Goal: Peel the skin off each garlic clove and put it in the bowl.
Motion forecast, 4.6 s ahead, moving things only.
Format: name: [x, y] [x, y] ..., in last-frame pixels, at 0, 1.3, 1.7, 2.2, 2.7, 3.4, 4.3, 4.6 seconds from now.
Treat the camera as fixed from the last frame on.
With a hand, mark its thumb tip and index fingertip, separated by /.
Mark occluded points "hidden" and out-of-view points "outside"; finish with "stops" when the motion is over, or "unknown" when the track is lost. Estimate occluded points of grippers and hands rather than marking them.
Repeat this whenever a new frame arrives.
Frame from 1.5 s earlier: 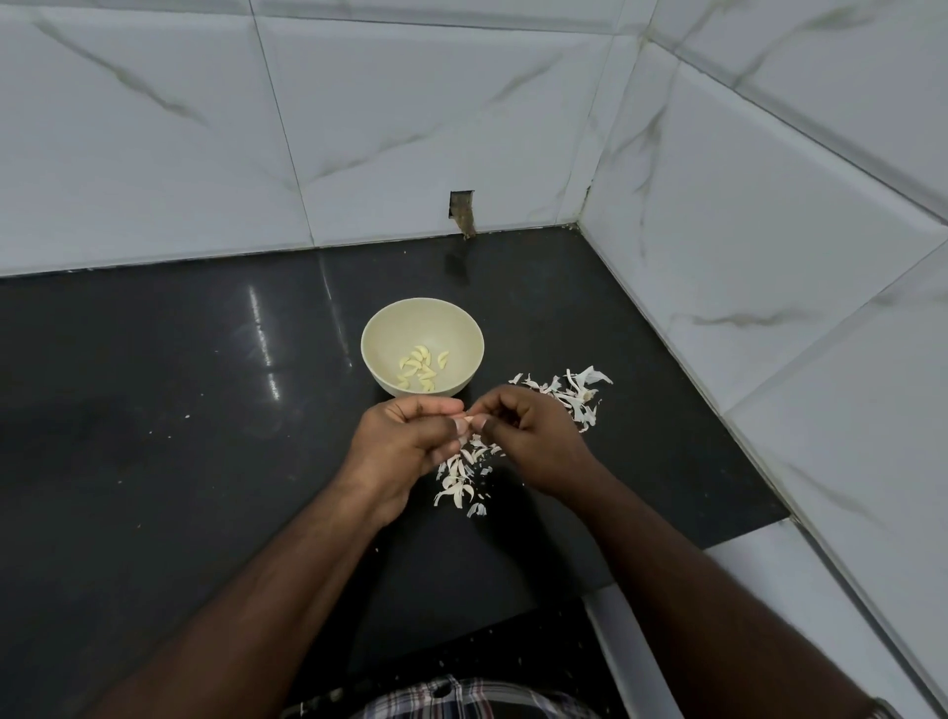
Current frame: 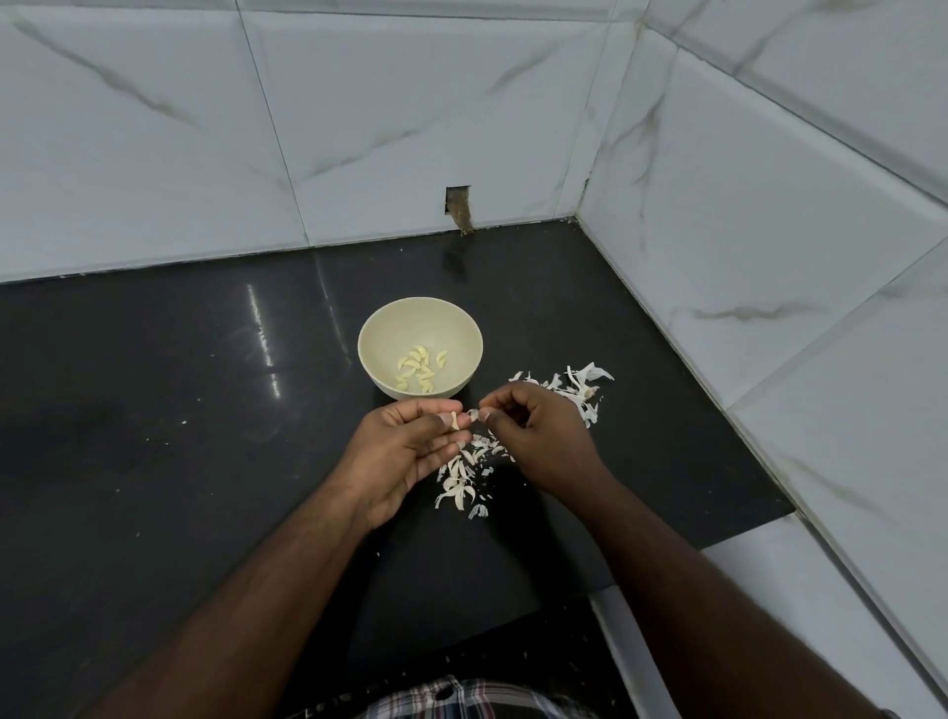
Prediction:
small garlic clove: [455, 421] [458, 427] [451, 379] hidden hidden hidden hidden hidden
small garlic clove: hidden hidden hidden hidden [430, 439] [457, 429] [463, 437] [471, 434]
left hand: [450, 419]/[460, 409] [451, 421]/[450, 421] [426, 436]/[436, 424] [417, 444]/[427, 432] [429, 441]/[434, 416] [454, 429]/[455, 426] [454, 442]/[464, 445] [450, 435]/[469, 436]
right hand: [485, 410]/[482, 413] [459, 432]/[462, 430] [454, 382]/[454, 370] [470, 392]/[442, 379] [469, 424]/[451, 410] [467, 429]/[461, 417] [472, 435]/[467, 432] [473, 442]/[485, 425]

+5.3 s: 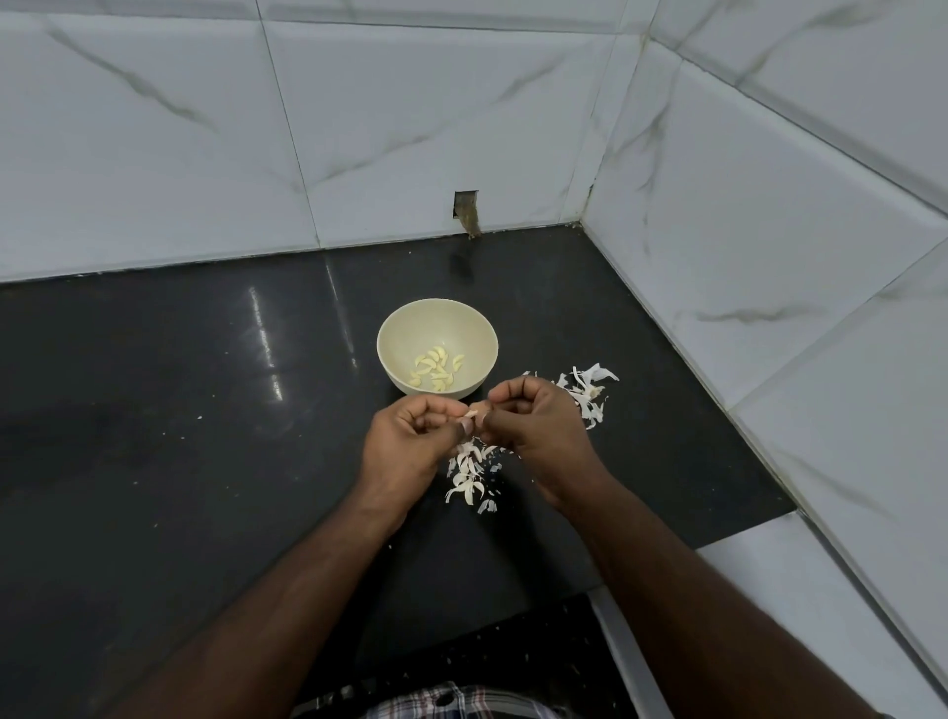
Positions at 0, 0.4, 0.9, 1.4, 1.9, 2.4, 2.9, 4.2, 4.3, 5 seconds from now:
right hand: [484, 427]/[490, 404] [484, 423]/[492, 407] [488, 423]/[500, 406] [486, 416]/[483, 409] [479, 415]/[483, 413] [483, 424]/[485, 422] [485, 426]/[489, 410] [483, 425]/[479, 428] [486, 423]/[482, 429] [484, 422]/[480, 422]

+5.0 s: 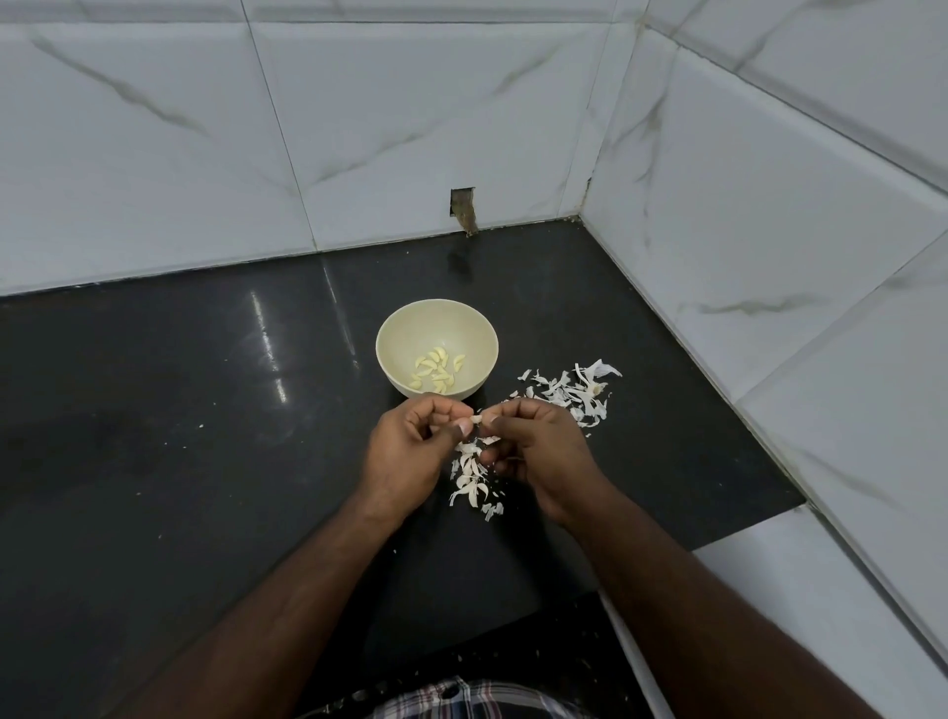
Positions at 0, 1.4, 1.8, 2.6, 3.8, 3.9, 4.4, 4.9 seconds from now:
small garlic clove: [476, 420] [467, 431] [465, 379] hidden hidden hidden hidden hidden
small garlic clove: hidden hidden hidden [449, 446] [470, 441] stops
left hand: [466, 423]/[471, 415] [458, 426]/[466, 432] [424, 444]/[451, 428] [438, 448]/[446, 443] [469, 444]/[460, 429] [469, 442]/[463, 433] [467, 447]/[459, 425] [462, 446]/[461, 433]
right hand: [485, 424]/[481, 423] [469, 435]/[472, 432] [468, 378]/[468, 372] [476, 429]/[471, 429] [474, 447]/[466, 434] [472, 446]/[468, 439] stops

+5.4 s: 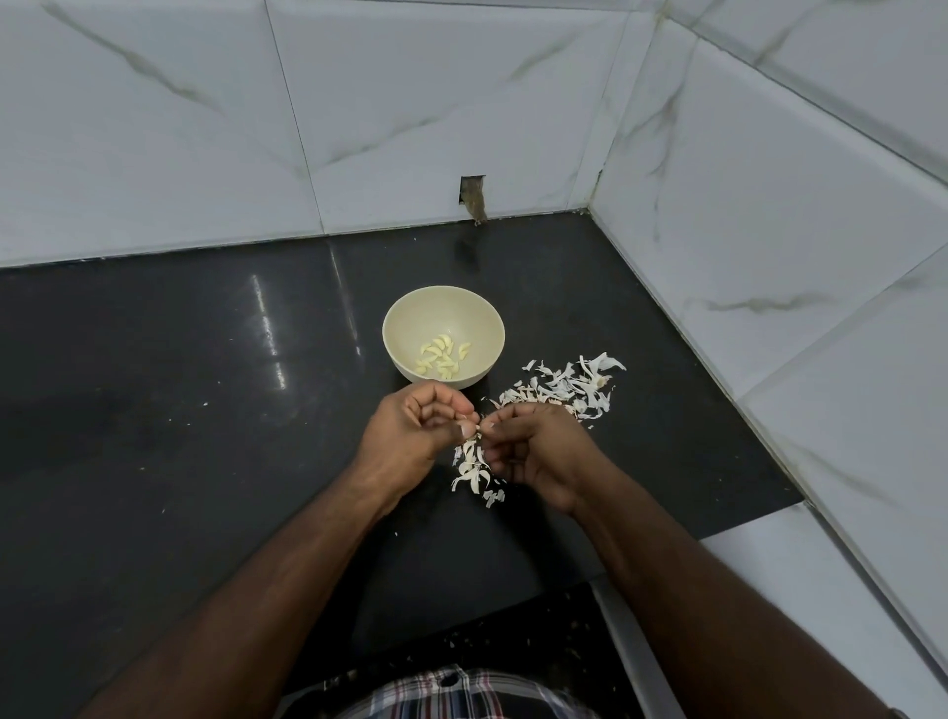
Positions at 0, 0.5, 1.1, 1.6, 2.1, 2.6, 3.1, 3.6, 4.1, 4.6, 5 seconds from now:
left hand: [472, 433]/[469, 412] [471, 423]/[466, 404] [470, 419]/[465, 401] [467, 417]/[466, 410] [471, 421]/[475, 415] [466, 422]/[473, 425] [467, 414]/[476, 423] [468, 432]/[470, 430] [479, 420]/[483, 420] [479, 421]/[484, 412] [467, 423]/[476, 410]
right hand: [482, 437]/[483, 432] [481, 431]/[479, 428] [478, 422]/[471, 407] [472, 425]/[467, 415] [480, 424]/[482, 430] [490, 420]/[481, 426] [474, 416]/[475, 414] [490, 421]/[487, 396] [489, 424]/[489, 409] [493, 426]/[493, 410] [511, 414]/[500, 407]

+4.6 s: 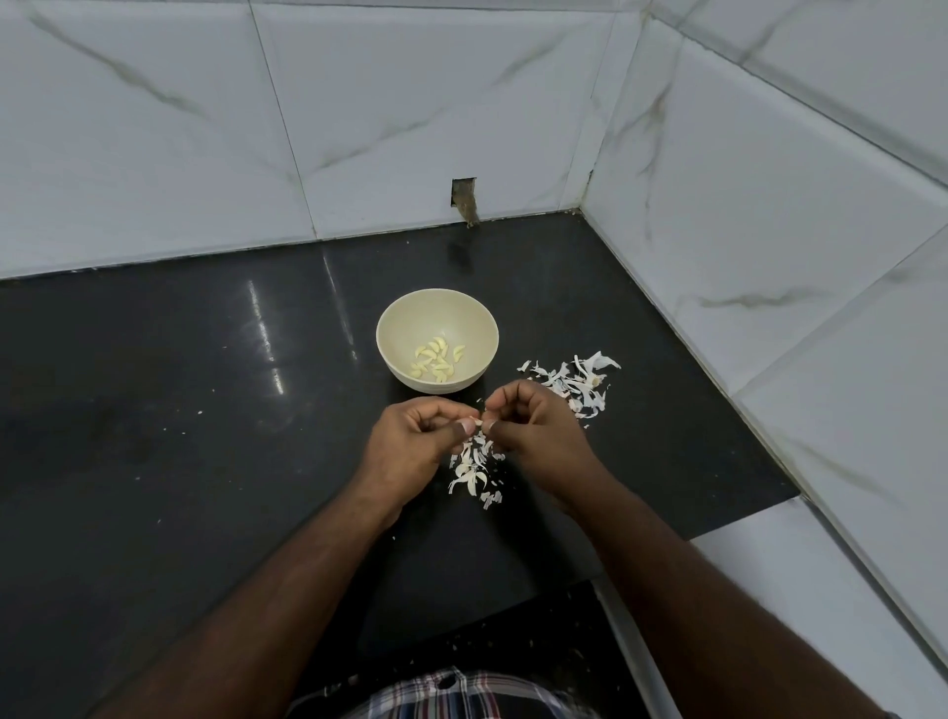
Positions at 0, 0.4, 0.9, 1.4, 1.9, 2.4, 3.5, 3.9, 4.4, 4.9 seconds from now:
small garlic clove: [478, 422] [460, 426] [464, 418] [483, 418] [473, 422] [480, 395] hidden hidden hidden hidden
small garlic clove: hidden hidden hidden hidden hidden hidden [467, 462] [478, 445] [477, 433] [479, 432]
left hand: [474, 423]/[479, 414] [462, 426]/[471, 413] [460, 423]/[459, 393] [465, 426]/[459, 413] [467, 428]/[469, 431] [443, 407]/[452, 430] [457, 463]/[462, 465] [483, 450]/[477, 448] [469, 435]/[474, 443] [471, 435]/[478, 435]
right hand: [489, 428]/[488, 411] [507, 416]/[495, 408] [484, 426]/[479, 425] [491, 414]/[484, 416] [480, 423]/[483, 412] [487, 393]/[488, 399] [491, 451]/[483, 442] [480, 445]/[482, 446] [480, 431]/[478, 433] [484, 436]/[482, 436]

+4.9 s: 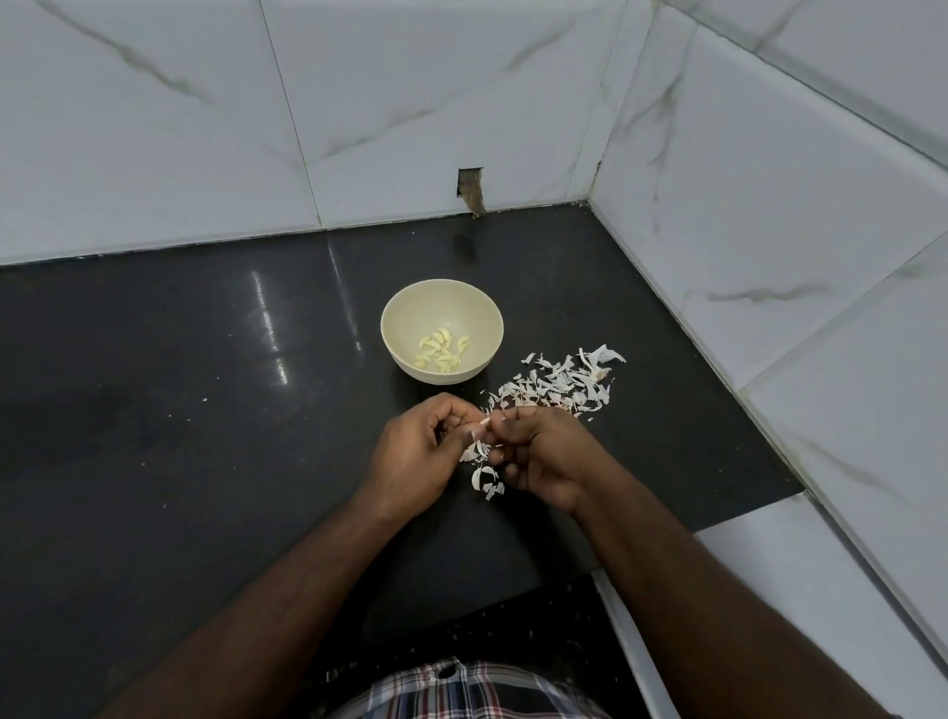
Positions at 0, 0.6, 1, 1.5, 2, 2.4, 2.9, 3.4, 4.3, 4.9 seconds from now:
small garlic clove: [483, 422] [469, 414] [478, 421] [475, 417] [473, 416] [473, 416] [474, 413] [476, 409] [466, 406] [470, 416]
left hand: [475, 426]/[481, 425] [467, 421]/[474, 405] [471, 418]/[475, 414] [467, 416]/[473, 421] [465, 412]/[473, 411] [466, 414]/[464, 429] [455, 410]/[467, 403] [466, 422]/[469, 400] [462, 410]/[466, 406] [466, 410]/[470, 423]
right hand: [488, 426]/[485, 427] [507, 433]/[496, 418] [478, 424]/[477, 426] [479, 419]/[479, 422] [480, 429]/[476, 427] [481, 419]/[479, 414] [488, 422]/[483, 423] [483, 416]/[482, 408] [507, 407]/[499, 402] [472, 421]/[462, 397]

